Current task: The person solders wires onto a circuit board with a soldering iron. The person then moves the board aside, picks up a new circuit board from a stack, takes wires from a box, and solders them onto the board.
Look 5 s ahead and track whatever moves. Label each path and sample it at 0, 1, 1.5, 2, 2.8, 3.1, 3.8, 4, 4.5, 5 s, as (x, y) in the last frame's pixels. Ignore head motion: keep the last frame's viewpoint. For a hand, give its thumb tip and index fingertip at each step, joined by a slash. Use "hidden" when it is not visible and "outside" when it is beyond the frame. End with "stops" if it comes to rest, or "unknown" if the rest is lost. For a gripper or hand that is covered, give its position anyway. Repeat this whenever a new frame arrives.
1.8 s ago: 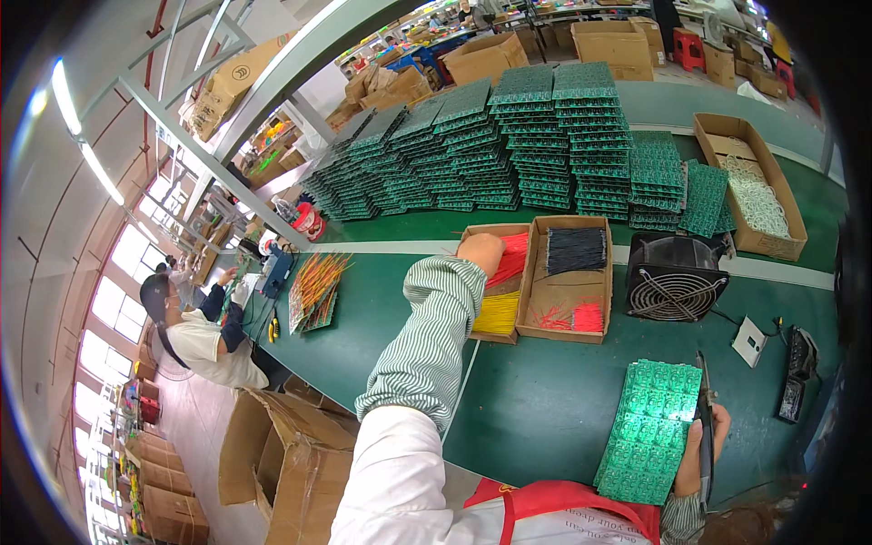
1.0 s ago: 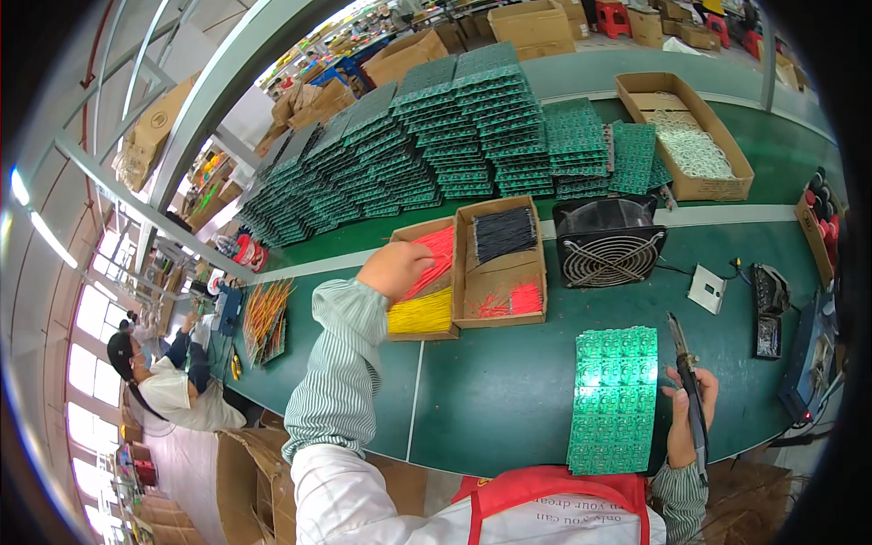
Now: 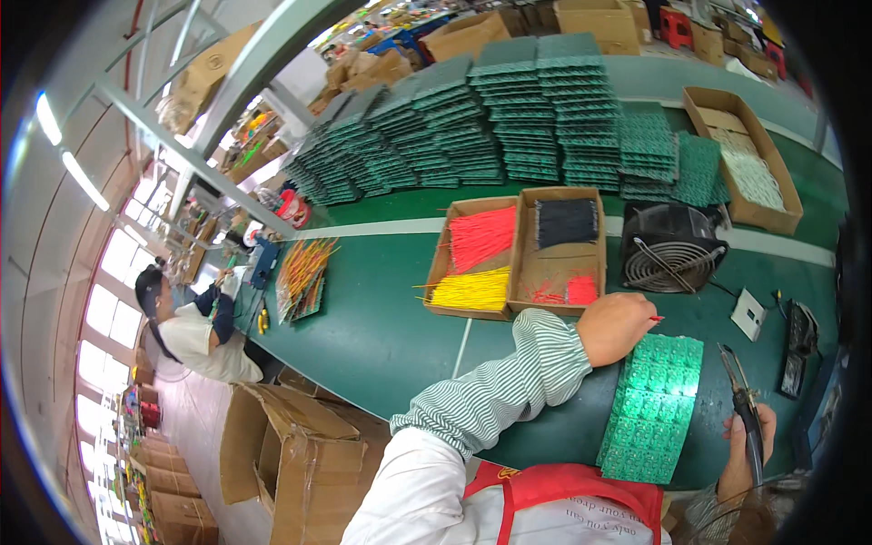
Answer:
soldering iron: (747, 420) (718, 418) (720, 412) (719, 411) (735, 418) (733, 417) (739, 412) stops
small bunch of red wires: (651, 319) (615, 342) (617, 342) (617, 343) (629, 343) (637, 344) (637, 349) (595, 267) (655, 345) (663, 345)
left hand: (653, 322)/(650, 317) (624, 354)/(620, 344) (626, 357)/(621, 347) (624, 356)/(619, 346) (636, 349)/(631, 340) (646, 356)/(640, 348) (642, 355)/(640, 347) (606, 283)/(605, 274) (661, 356)/(655, 347) unknown
right hand: (741, 417)/(752, 406) (692, 406)/(704, 397) (692, 399)/(704, 390) (691, 399)/(703, 390) (712, 406)/(722, 396) (708, 403)/(719, 394) (714, 401)/(724, 393) (721, 403)/(730, 396) stops

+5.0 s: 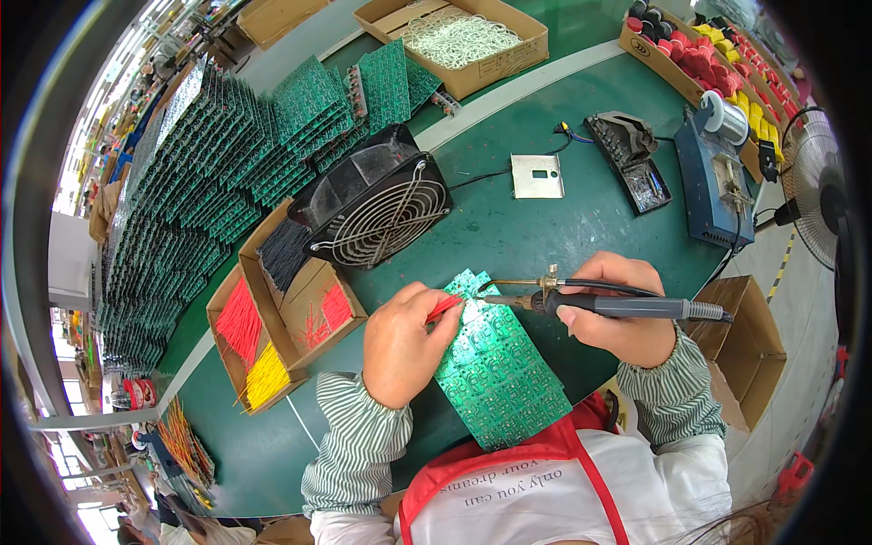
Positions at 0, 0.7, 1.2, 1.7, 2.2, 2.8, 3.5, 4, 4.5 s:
soldering iron: (605, 305) (625, 300) (620, 297) (632, 309) (585, 367) (578, 361) (603, 355) (608, 351) (613, 347)
small bunch of red wires: (448, 301) (459, 293) (465, 290) (422, 285) (410, 370) (412, 368) (430, 358) (437, 354) (329, 332)
right hand: (564, 317)/(572, 296) (587, 308)/(595, 291) (580, 305)/(586, 288) (594, 319)/(600, 299) (542, 381)/(550, 358) (538, 375)/(545, 352) (563, 366)/(571, 345) unknown

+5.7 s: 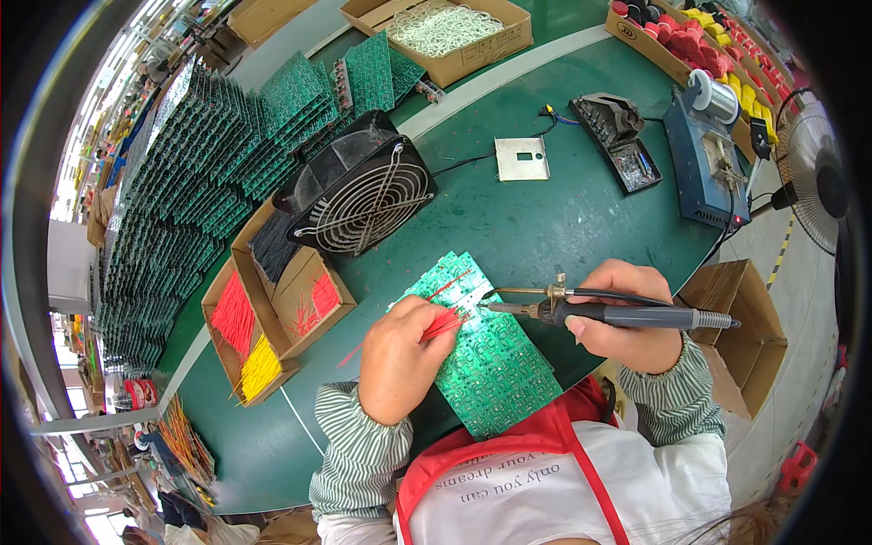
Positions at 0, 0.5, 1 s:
small bunch of red wires: (440, 323) (457, 313) (468, 305)
left hand: (451, 328)/(443, 320) (461, 314)/(453, 308) (482, 308)/(470, 308)
right hand: (573, 324)/(580, 305) (590, 321)/(598, 300) (588, 317)/(596, 299)

